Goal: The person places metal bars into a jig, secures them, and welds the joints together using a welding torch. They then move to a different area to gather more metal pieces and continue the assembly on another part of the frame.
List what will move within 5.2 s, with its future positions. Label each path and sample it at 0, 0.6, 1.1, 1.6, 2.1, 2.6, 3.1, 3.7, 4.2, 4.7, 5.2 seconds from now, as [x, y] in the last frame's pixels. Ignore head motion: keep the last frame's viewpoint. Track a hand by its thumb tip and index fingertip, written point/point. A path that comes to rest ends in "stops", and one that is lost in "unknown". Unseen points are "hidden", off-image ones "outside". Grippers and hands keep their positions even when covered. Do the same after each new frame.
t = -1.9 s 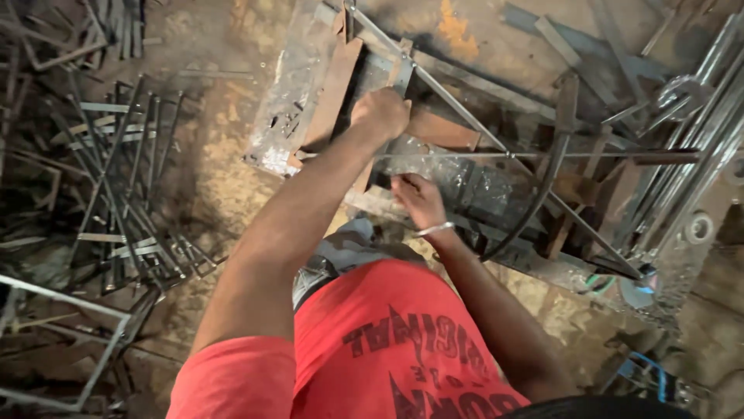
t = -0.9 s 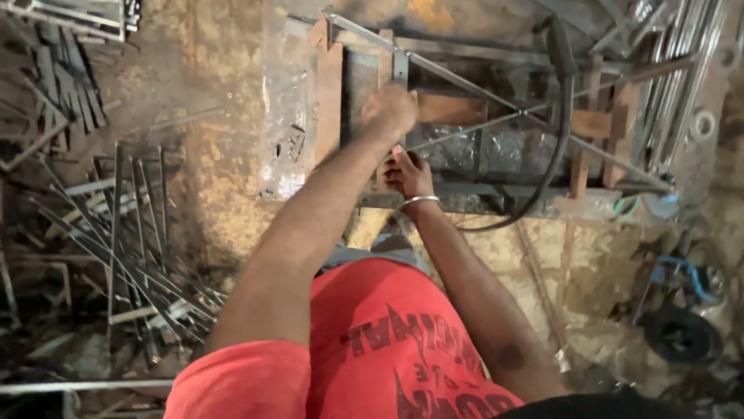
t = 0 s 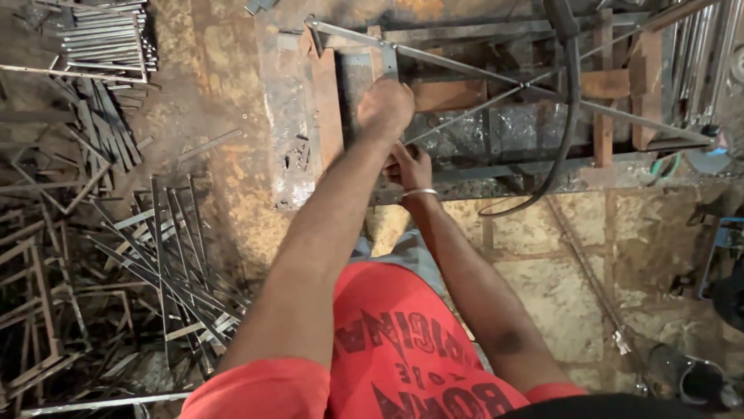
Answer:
welding torch with black cable: [560, 19] [560, 19] [560, 19] [560, 19] [606, 7] [541, 172] [482, 189] [476, 190] [475, 189] [492, 187] [493, 196]
right hand: [395, 143]/[392, 157] [401, 143]/[397, 155] [398, 147]/[395, 154] [557, 63]/[606, 32] [614, 39]/[609, 32] [553, 185]/[543, 190] [495, 204]/[502, 209] [488, 201]/[494, 208] [488, 202]/[488, 209] [504, 201]/[503, 205] [505, 210]/[506, 214]

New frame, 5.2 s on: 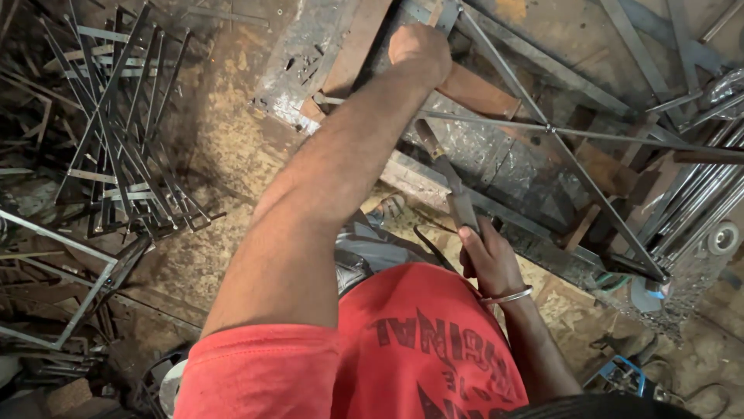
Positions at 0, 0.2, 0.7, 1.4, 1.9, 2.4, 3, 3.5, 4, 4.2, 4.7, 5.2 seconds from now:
welding torch with black cable: [462, 209] [461, 211] [465, 215] [460, 199] [456, 196] [455, 197] [448, 196] stops
flat grey steel bar with holes: [444, 29] [444, 28] [432, 52] stops
left hand: [435, 52]/[429, 49] [442, 52]/[429, 50] [373, 2]/[359, 6] [448, 204]/[442, 210] [444, 201]/[439, 211] [444, 201]/[440, 210] [436, 200]/[435, 208] [435, 198]/[436, 206] [440, 199]/[436, 210] [440, 200]/[438, 204] stops
right hand: [465, 228]/[463, 234] [466, 231]/[461, 230] [470, 235]/[465, 232] [462, 219]/[457, 215] [458, 215]/[452, 208] [458, 217]/[453, 213] [450, 215]/[444, 206] [447, 214]/[444, 216] [451, 214]/[448, 195] [452, 215]/[446, 206] [452, 214]/[444, 211] [452, 215]/[450, 214]

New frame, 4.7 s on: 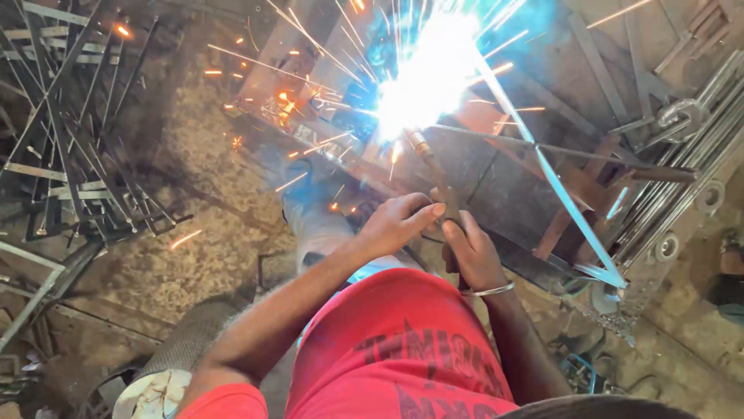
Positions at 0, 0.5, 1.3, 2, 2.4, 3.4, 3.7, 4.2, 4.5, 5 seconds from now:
welding torch with black cable: [446, 203] [445, 204] [450, 205] [450, 205] [451, 206] [457, 206] [491, 202] [507, 173] [489, 139] [469, 128]
left hand: [439, 208]/[432, 212] [438, 210]/[436, 212] [442, 210]/[438, 214] [443, 211]/[439, 213] [444, 211]/[437, 218] [449, 211]/[437, 217] [469, 216]/[452, 220] [442, 108]/[420, 102] [457, 87]/[436, 74] [473, 87]/[434, 101]
right hand: [448, 223]/[438, 220] [449, 224]/[444, 222] [452, 225]/[446, 221] [452, 225]/[445, 224] [453, 225]/[445, 225] [460, 225]/[451, 218] [495, 221]/[479, 217] [511, 192]/[491, 192] [491, 158]/[476, 168] [471, 144]/[458, 156]

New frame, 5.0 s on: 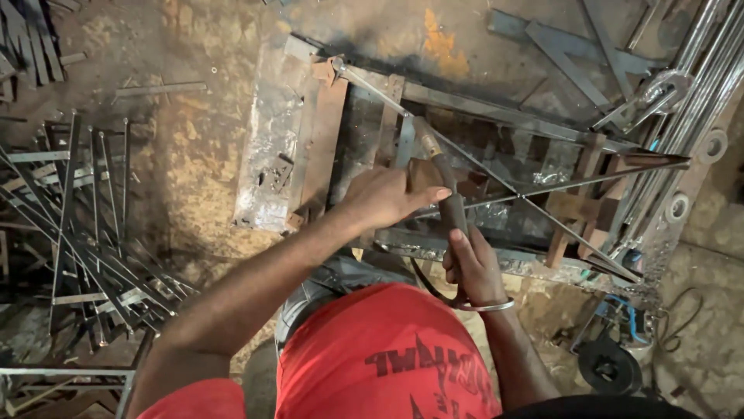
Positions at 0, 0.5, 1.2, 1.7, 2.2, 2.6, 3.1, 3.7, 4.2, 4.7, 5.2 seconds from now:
left hand: [445, 197]/[412, 193] [438, 190]/[394, 210] [436, 189]/[401, 199] [438, 194]/[397, 195] [437, 192]/[401, 192] [436, 192]/[399, 198] [439, 195]/[410, 189] [438, 195]/[405, 203] stops
right hand: [457, 231]/[448, 233] [452, 224]/[443, 228] [449, 226]/[442, 230] [452, 228]/[443, 219] [449, 227]/[441, 227] [448, 227]/[440, 229] [450, 229]/[442, 233] [451, 230]/[442, 228] [451, 232]/[443, 229] [452, 233]/[445, 224] [452, 233]/[443, 230]

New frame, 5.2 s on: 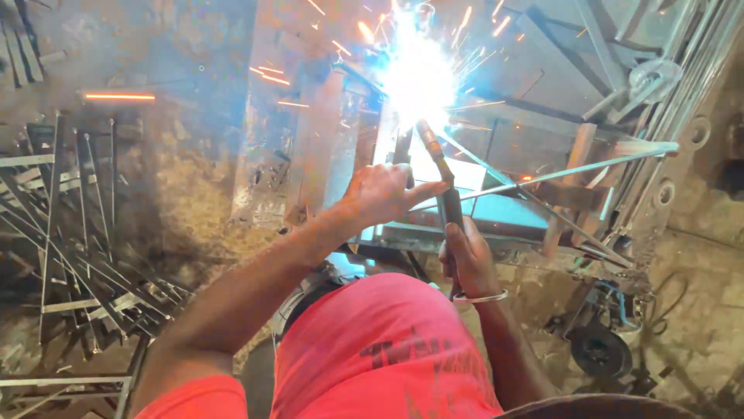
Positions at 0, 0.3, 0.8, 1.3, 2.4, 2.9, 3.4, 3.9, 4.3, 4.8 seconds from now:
welding torch with black cable: [450, 206] [463, 213] [521, 263] [667, 314] [658, 166] [646, 231] hidden hidden hidden hidden
left hand: [443, 191]/[404, 191] [438, 191]/[398, 186] [423, 178]/[398, 165] [457, 219]/[438, 188] [534, 306]/[504, 281] [486, 341]/[455, 312] outside/[284, 389] [130, 350]/[120, 322] [25, 262]/[28, 273] outside
right hand: [453, 225]/[443, 223] [464, 231]/[454, 227] [523, 284]/[512, 280] [671, 331]/[657, 331] [658, 165]/[648, 172] [656, 221]/[657, 219] [381, 338]/[376, 314] [206, 280]/[201, 254] [97, 137]/[88, 103] outside

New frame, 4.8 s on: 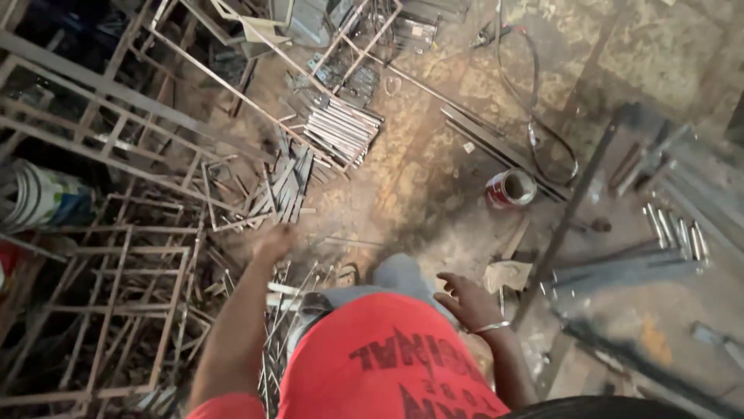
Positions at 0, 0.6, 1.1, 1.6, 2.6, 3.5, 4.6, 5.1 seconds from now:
left hand: [301, 227]/[291, 228] [321, 169]/[316, 170] [349, 47]/[347, 62] outside [323, 54]/[325, 52] [315, 62]/[321, 68] [309, 59]/[314, 56] [311, 63]/[316, 60]
right hand: [440, 297]/[445, 278] [480, 71]/[484, 57] outside outside [314, 49]/[317, 45] [331, 48]/[330, 50] [308, 35]/[311, 29] [311, 44]/[313, 45]

